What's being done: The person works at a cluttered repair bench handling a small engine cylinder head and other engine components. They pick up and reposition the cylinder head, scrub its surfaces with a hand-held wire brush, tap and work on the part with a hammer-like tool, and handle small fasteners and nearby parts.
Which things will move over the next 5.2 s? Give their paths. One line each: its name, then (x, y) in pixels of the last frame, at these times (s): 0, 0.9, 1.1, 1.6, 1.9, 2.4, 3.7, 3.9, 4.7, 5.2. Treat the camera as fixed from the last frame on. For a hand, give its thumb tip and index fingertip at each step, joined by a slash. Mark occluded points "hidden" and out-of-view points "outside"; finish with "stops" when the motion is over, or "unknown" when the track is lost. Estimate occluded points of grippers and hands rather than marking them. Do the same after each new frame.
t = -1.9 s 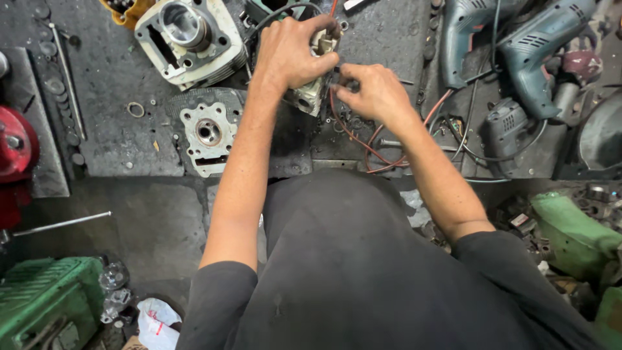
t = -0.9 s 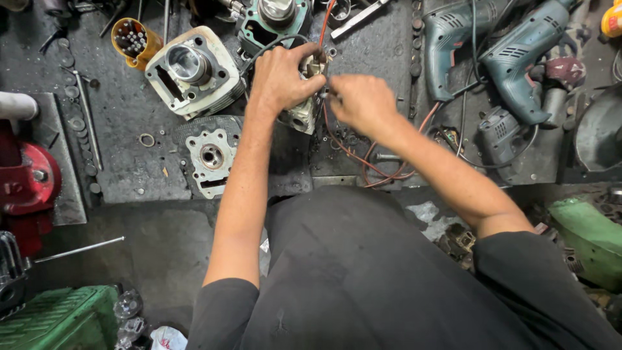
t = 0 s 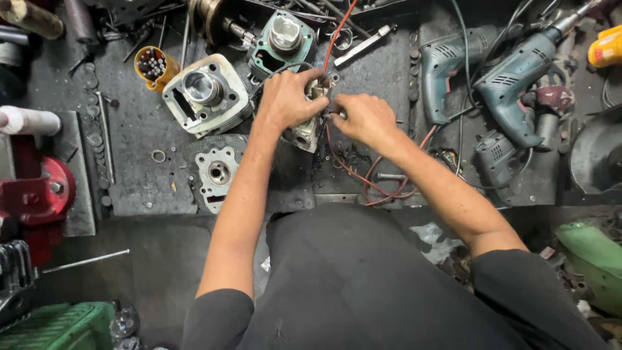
scraper tool with round brown handle: (339, 114) (339, 117) (338, 121) (336, 123) (337, 126) (333, 122) (334, 125) (336, 120) (334, 124) (333, 124)

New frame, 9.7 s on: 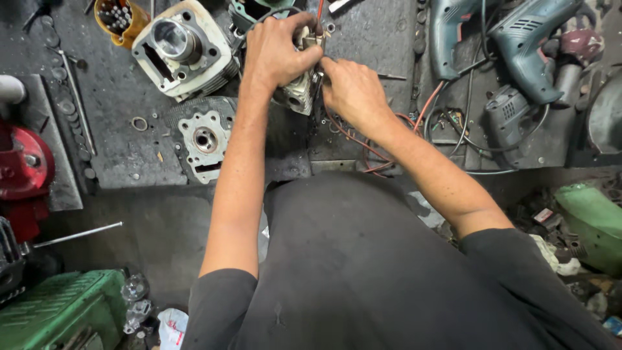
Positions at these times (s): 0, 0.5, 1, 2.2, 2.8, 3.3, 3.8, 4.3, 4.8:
scraper tool with round brown handle: hidden (330, 78) (336, 70) (332, 68) (322, 77) (336, 67) (343, 71) (335, 73) (333, 75)
right hand: (329, 83)/(329, 70) (326, 81)/(334, 75) (338, 65)/(343, 59) (330, 70)/(338, 65) (329, 83)/(328, 70) (331, 65)/(340, 62) (333, 76)/(342, 69) (330, 79)/(336, 72) (331, 78)/(335, 71)

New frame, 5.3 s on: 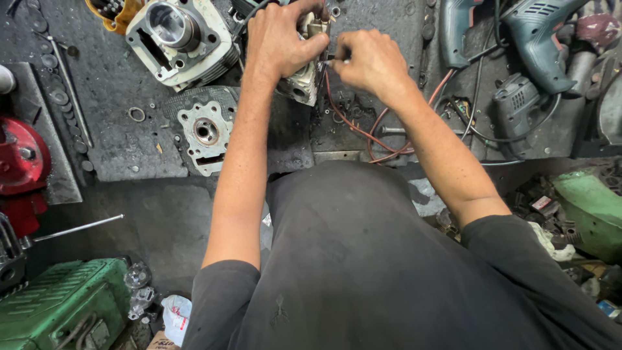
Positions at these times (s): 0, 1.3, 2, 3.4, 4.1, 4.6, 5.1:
scraper tool with round brown handle: (340, 59) (341, 76) (350, 71) (333, 69) stops
left hand: (322, 37)/(319, 8) (323, 55)/(320, 19) (322, 50)/(318, 15) (324, 44)/(320, 10) (325, 45)/(322, 15) (324, 42)/(319, 10) (321, 43)/(316, 12)
right hand: (337, 67)/(341, 60) (334, 82)/(337, 74) (337, 78)/(345, 70) (335, 73)/(333, 65) (338, 74)/(334, 65) (338, 76)/(339, 68) (335, 82)/(332, 73)

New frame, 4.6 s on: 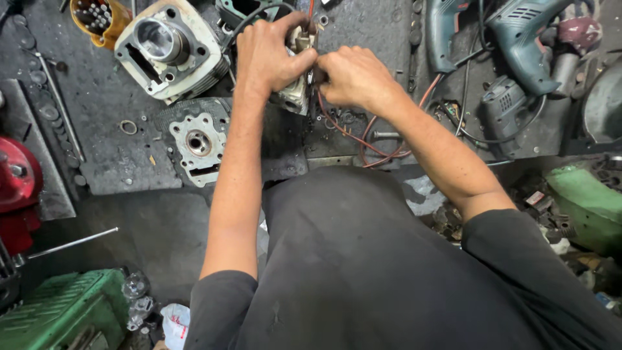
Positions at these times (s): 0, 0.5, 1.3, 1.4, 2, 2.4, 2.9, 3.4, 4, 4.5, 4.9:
small silver cylinder head: (295, 84) (296, 84) (295, 82) (295, 82) (295, 83) (296, 83) (296, 84) (297, 84) (295, 84) (302, 75) (306, 74)
scraper tool with round brown handle: (320, 77) (318, 78) (316, 77) (316, 69) (320, 73) (324, 66) (334, 83) (333, 81) (330, 84) (360, 105) (365, 102)
left hand: (311, 51)/(306, 20) (308, 52)/(303, 22) (307, 51)/(306, 27) (308, 51)/(306, 27) (308, 51)/(305, 25) (308, 51)/(305, 23) (308, 51)/(305, 25) (309, 52)/(308, 25) (306, 53)/(303, 27) (319, 93)/(307, 58) (297, 81)/(279, 44)
right hand: (327, 83)/(327, 75) (324, 90)/(321, 80) (326, 86)/(320, 77) (323, 83)/(321, 75) (317, 77)/(321, 70) (321, 62)/(327, 52) (321, 95)/(325, 77) (323, 95)/(321, 78) (320, 92)/(320, 74) (347, 108)/(348, 86) (353, 95)/(359, 76)

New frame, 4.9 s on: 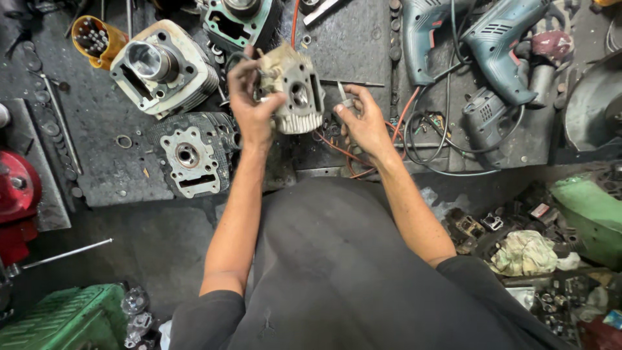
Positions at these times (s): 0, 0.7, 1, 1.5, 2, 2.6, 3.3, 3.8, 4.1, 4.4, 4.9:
small silver cylinder head: (289, 89) (279, 120) (276, 118) (286, 91) stops
scraper tool with round brown handle: (350, 115) (351, 95) (356, 87) (364, 90) (321, 100) (320, 75) (310, 78) (310, 72) (309, 72) (313, 78) (318, 91)
left hand: (280, 96)/(262, 62) (290, 160)/(240, 117) (289, 166)/(297, 103) (326, 109)/(257, 69) (305, 124)/(254, 59) (290, 127)/(257, 56) (292, 125)/(258, 55) (294, 130)/(260, 57) stops
right hand: (337, 109)/(343, 91) (351, 92)/(350, 69) (350, 124)/(352, 60) (374, 85)/(361, 73) (299, 104)/(316, 88) (297, 90)/(302, 68) (292, 95)/(288, 77) (295, 90)/(292, 68) (297, 88)/(294, 67) (298, 92)/(301, 74) (300, 96)/(305, 86)

